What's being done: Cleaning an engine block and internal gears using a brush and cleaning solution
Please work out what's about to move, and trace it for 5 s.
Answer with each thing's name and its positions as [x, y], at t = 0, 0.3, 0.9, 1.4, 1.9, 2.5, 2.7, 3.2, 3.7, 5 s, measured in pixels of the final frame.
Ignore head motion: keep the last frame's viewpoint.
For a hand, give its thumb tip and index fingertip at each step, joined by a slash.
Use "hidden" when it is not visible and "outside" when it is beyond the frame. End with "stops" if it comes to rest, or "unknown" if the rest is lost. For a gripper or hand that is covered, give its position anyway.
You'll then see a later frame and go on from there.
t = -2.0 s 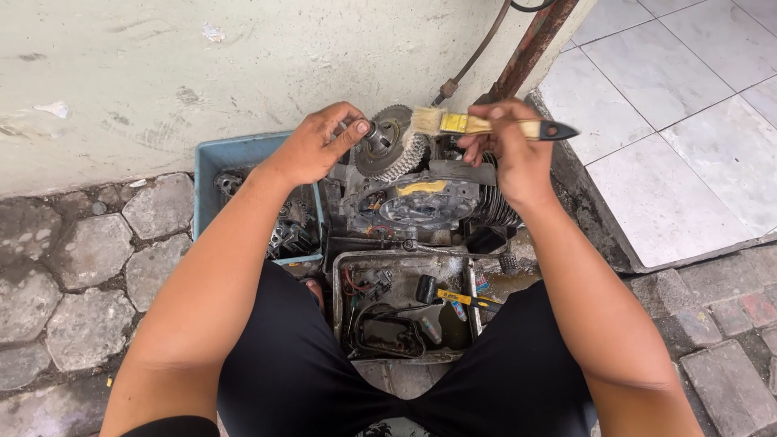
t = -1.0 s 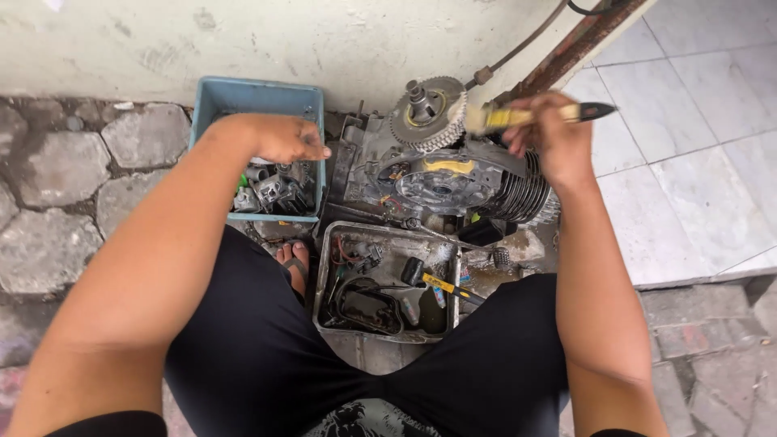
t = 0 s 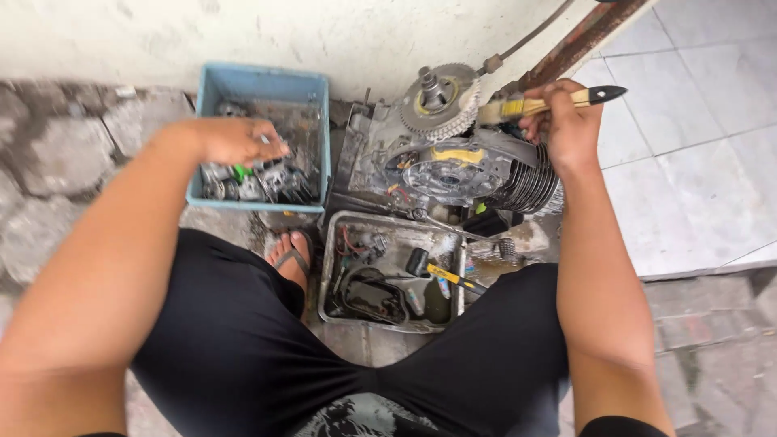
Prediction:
wooden paintbrush with black tip: [551, 103] [567, 87] [564, 90] [556, 85] [555, 85] [567, 110] [587, 121] [612, 139] [602, 137] [551, 107]
metal gear stack on shaft: [441, 103] [441, 103] [463, 94] [446, 101] [449, 101] [439, 103] [446, 100] [444, 95] [445, 100] [444, 104]
left hand: [288, 152]/[278, 152] [357, 125]/[348, 130] [473, 74]/[458, 50] [443, 76]/[438, 75] [455, 73]/[443, 74] [432, 55]/[405, 92] [442, 48]/[415, 87] [449, 42]/[418, 73] [445, 58]/[414, 82] [363, 44]/[351, 8]
right hand: [552, 92]/[529, 100] [573, 68]/[547, 76] [563, 74]/[538, 76] [570, 67]/[545, 67] [561, 69]/[539, 78] [572, 89]/[546, 93] [591, 104]/[563, 106] [614, 121]/[584, 122] [611, 120]/[578, 117] [550, 92]/[537, 104]

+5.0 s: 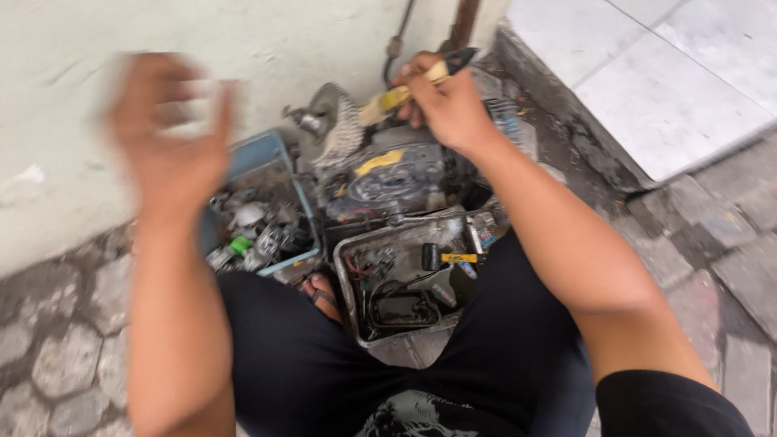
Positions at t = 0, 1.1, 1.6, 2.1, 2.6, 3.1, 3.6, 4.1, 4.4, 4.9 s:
wooden paintbrush with black tip: [415, 86] [420, 90] [387, 109] [418, 83] [405, 77] [395, 73] [411, 57] [410, 62] [399, 68] [410, 61]
right hand: [404, 74]/[402, 90] [409, 83]/[405, 92] [406, 95]/[403, 119] [408, 65]/[406, 77] [401, 57]/[396, 66] [395, 48]/[385, 65] [398, 46]/[386, 59] [397, 47]/[384, 61] [393, 48]/[381, 63] [401, 48]/[388, 60]

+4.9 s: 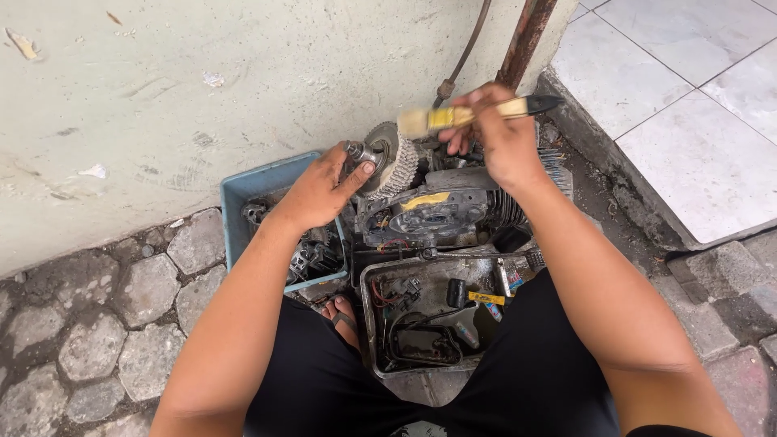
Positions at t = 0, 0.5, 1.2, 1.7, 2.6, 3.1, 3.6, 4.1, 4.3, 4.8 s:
wooden paintbrush with black tip: [478, 114] [478, 117] [473, 119] [501, 139] [480, 113] [425, 118] [411, 155] [429, 247] [461, 171] [473, 138]
left hand: [359, 163]/[356, 153] [361, 162]/[356, 153] [373, 136]/[338, 143] [385, 140]/[379, 143] [382, 150]/[372, 127] [397, 186]/[353, 130] [373, 207]/[370, 123] [390, 209]/[369, 134] stops
right hand: [472, 102]/[455, 111] [467, 102]/[448, 112] [461, 109]/[449, 124] [488, 123]/[476, 134] [473, 94]/[457, 102] [410, 123]/[397, 116] [397, 162]/[389, 149] [415, 248]/[426, 253] [438, 175]/[445, 193] [456, 149]/[445, 148]

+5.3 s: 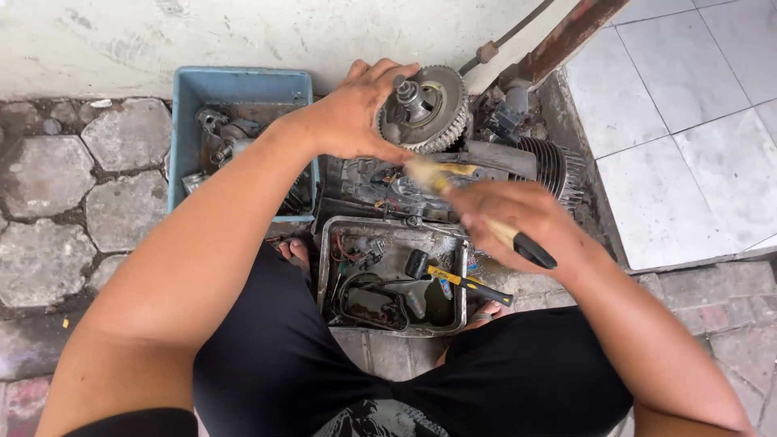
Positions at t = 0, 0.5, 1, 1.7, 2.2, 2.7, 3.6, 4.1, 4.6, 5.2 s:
wooden paintbrush with black tip: [478, 214] [519, 160] [482, 186] [543, 171] [491, 184] [517, 177] [533, 127] [431, 187] [521, 161] [528, 175]
metal gear stack on shaft: [427, 110] [418, 113] [417, 113] [419, 112] [413, 114] [413, 115] [410, 121] [415, 121] [415, 121] [427, 112]
left hand: [413, 167]/[419, 68] [409, 168]/[414, 78] [410, 169]/[411, 71] [432, 154]/[416, 45] [407, 170]/[416, 49] [419, 175]/[402, 78] [392, 187]/[394, 70] [368, 179]/[369, 61] [372, 185]/[376, 65] [459, 151]/[400, 64]
right hand: [472, 221]/[473, 222] [512, 153]/[497, 140] [472, 193]/[462, 179] [535, 169]/[521, 156] [486, 193]/[479, 175] [498, 172]/[479, 158] [521, 119]/[497, 104] [414, 184]/[412, 175] [511, 162]/[504, 136] [515, 162]/[499, 155]

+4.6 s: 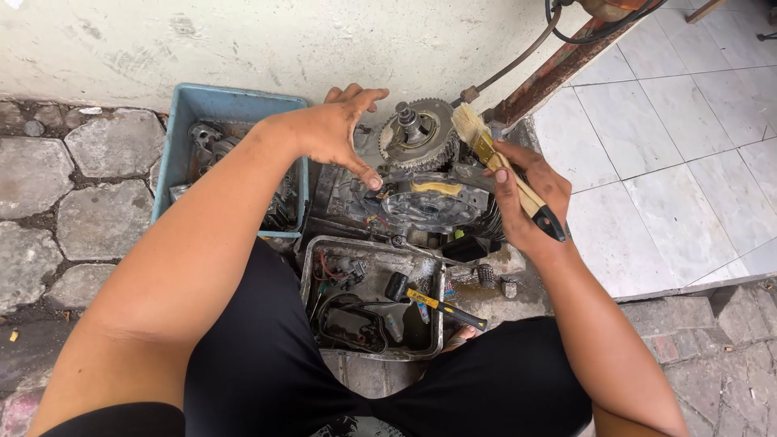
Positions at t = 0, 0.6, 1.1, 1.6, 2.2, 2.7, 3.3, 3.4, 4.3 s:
wooden paintbrush with black tip: [507, 172] [512, 187] [526, 177] [497, 188] [489, 192] [502, 174] [434, 192] [486, 172] [499, 175]
left hand: [376, 189]/[384, 88] [454, 164]/[404, 90] [448, 168]/[404, 108] [413, 194]/[423, 89] [413, 189]/[424, 91] [412, 190]/[425, 92] [395, 190]/[413, 94] [390, 193]/[406, 92] [432, 179]/[411, 104]
right hand: [500, 172]/[494, 151] [501, 175]/[487, 170] [522, 167]/[501, 156] [498, 187]/[483, 174] [481, 183]/[468, 183] [504, 158]/[481, 155] [424, 174]/[412, 176] [475, 159]/[457, 151] [493, 172]/[496, 186]

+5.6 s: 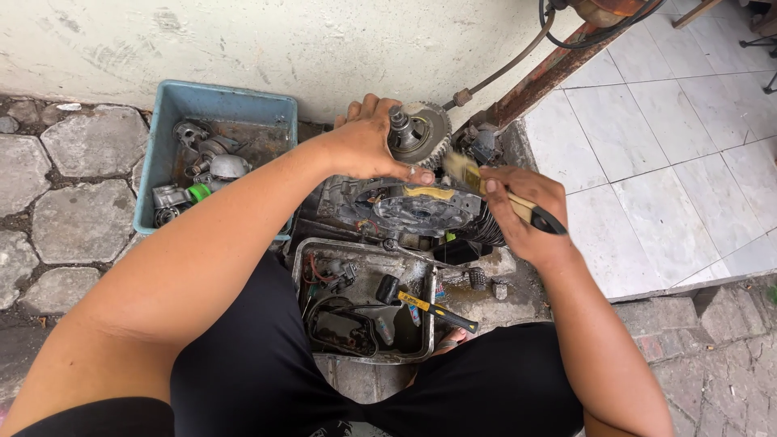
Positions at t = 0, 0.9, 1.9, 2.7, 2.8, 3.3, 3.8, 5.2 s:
wooden paintbrush with black tip: [503, 194] [507, 179] [503, 176] [497, 169] [504, 179] [511, 175] [510, 180] [515, 175]
left hand: [431, 184]/[397, 107] [428, 184]/[400, 109] [401, 188]/[416, 100] [420, 178]/[407, 110] [409, 183]/[414, 106] [419, 183]/[409, 98] [409, 187]/[416, 106] [397, 207]/[382, 115]
right hand: [490, 180]/[484, 179] [497, 177]/[486, 167] [493, 167]/[480, 167] [504, 159]/[485, 156] [498, 161]/[480, 164] [499, 161]/[480, 157] [509, 164]/[487, 159] [496, 168]/[488, 178]

